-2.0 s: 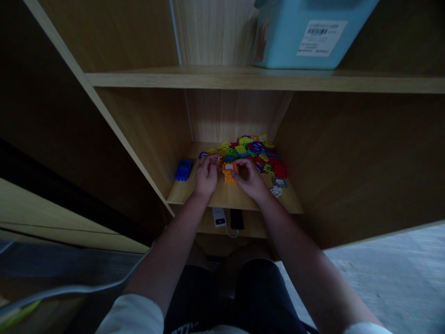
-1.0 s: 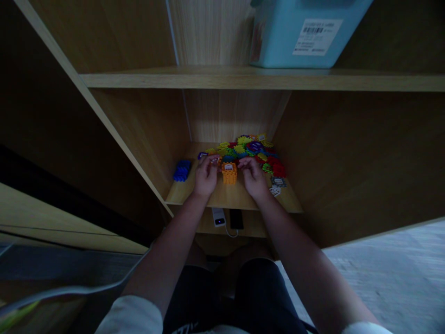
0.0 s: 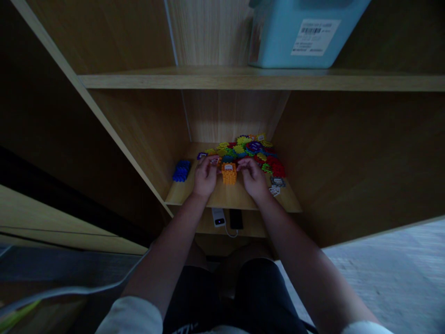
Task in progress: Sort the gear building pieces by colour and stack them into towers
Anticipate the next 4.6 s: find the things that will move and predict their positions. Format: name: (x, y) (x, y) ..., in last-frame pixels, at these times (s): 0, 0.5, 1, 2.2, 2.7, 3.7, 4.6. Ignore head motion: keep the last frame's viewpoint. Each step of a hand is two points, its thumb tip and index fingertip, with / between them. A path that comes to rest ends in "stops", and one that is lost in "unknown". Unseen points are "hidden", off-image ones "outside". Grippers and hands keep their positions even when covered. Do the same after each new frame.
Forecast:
orange gear piece with sticker: (218, 161) (217, 161) (211, 157) (226, 166) (229, 163) (229, 165) hidden
left hand: (215, 160)/(220, 159) (217, 161)/(221, 159) (210, 159)/(204, 151) (214, 164)/(221, 164) (210, 161)/(217, 161) (213, 161)/(219, 165) (211, 163)/(215, 164)
right hand: (243, 167)/(239, 164) (243, 167)/(240, 164) (244, 167)/(241, 165) (230, 174)/(234, 165) (233, 168)/(240, 160) (233, 170)/(238, 160) (274, 157)/(272, 156)

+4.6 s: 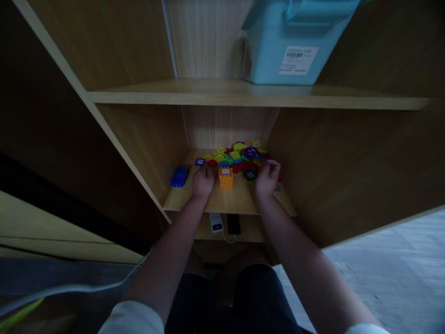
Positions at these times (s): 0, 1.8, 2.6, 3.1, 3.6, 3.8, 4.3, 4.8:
orange gear piece with sticker: hidden hidden (241, 147) (239, 139) (226, 160) (220, 167) (218, 166) (222, 164)
plain orange gear piece: hidden hidden (240, 146) (237, 137) (220, 159) (215, 166) stops
left hand: (208, 169)/(212, 170) (208, 169)/(213, 171) (208, 169)/(213, 172) (208, 167)/(212, 170) (206, 164)/(210, 161) (214, 170)/(214, 160) (215, 170)/(211, 160) (215, 171)/(213, 164)
right hand: (268, 163)/(266, 162) (246, 145)/(244, 146) (243, 149)/(243, 149) (243, 139)/(242, 137) (233, 166)/(227, 158) (228, 172)/(218, 165) (222, 175)/(219, 165) (231, 169)/(224, 165)

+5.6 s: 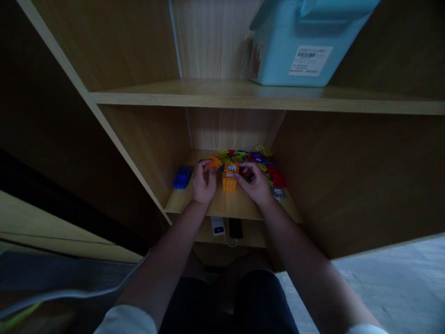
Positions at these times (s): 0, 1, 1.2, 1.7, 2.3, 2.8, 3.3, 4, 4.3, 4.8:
plain orange gear piece: (215, 163) (215, 164) (216, 164) (218, 166) (229, 174) stops
left hand: (212, 168)/(211, 163) (212, 167)/(211, 163) (213, 167)/(211, 163) (214, 169)/(215, 163) (226, 178)/(226, 170) (224, 177)/(226, 172) (226, 180)/(224, 166) (229, 180)/(224, 166) stops
right hand: (235, 175)/(239, 167) (234, 179)/(239, 169) (234, 179)/(239, 169) (236, 178)/(237, 168) (237, 177)/(232, 175) (235, 179)/(234, 174) (237, 177)/(238, 173) (236, 180)/(236, 174) (235, 180)/(235, 174) (234, 182)/(237, 171)

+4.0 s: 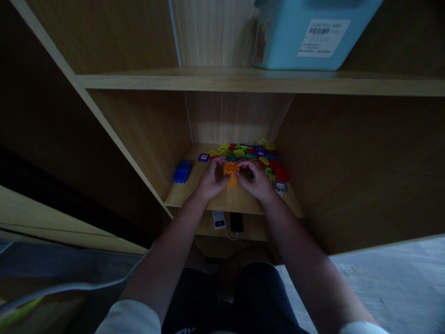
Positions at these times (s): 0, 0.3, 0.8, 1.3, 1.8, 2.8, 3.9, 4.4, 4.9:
orange gear piece tower: (232, 179) (232, 179) (232, 179) (232, 179) (232, 179) (232, 179) (230, 174) (216, 180) (181, 186)
left hand: (230, 174)/(225, 159) (232, 174)/(225, 160) (230, 177)/(225, 160) (230, 177)/(225, 160) (232, 177)/(225, 160) (211, 165)/(216, 169) (210, 171)/(214, 177) (210, 268)/(216, 279) (219, 294)/(218, 294)
right hand: (237, 173)/(237, 168) (236, 174)/(236, 168) (235, 175)/(238, 164) (234, 175)/(239, 164) (234, 175)/(238, 164) (233, 175)/(240, 162) (230, 188)/(234, 163) (217, 195)/(219, 171) (185, 199)/(188, 176)

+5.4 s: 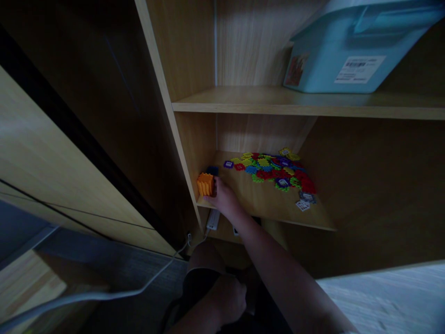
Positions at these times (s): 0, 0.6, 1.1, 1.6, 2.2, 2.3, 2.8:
left hand: (242, 302)/(239, 301) (242, 303)/(239, 304) (245, 304)/(242, 306) (245, 306)/(243, 307) (244, 307)/(241, 308) (243, 307)/(240, 308) (244, 311)/(245, 313)

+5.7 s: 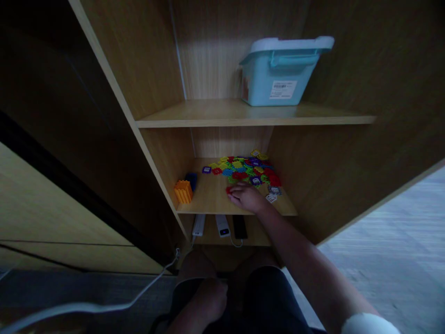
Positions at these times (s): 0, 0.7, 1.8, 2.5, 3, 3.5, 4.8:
left hand: (228, 298)/(228, 302) (228, 299)/(229, 297) (231, 297)/(231, 297) (230, 279)/(229, 285) (230, 280)/(231, 286) (232, 279)/(232, 286) (222, 199)/(222, 198)
right hand: (230, 196)/(229, 199) (241, 183)/(240, 182) (234, 192)/(231, 192) (236, 201)/(234, 196) (232, 198)/(234, 193) (232, 199)/(232, 192) (241, 191)/(237, 189)

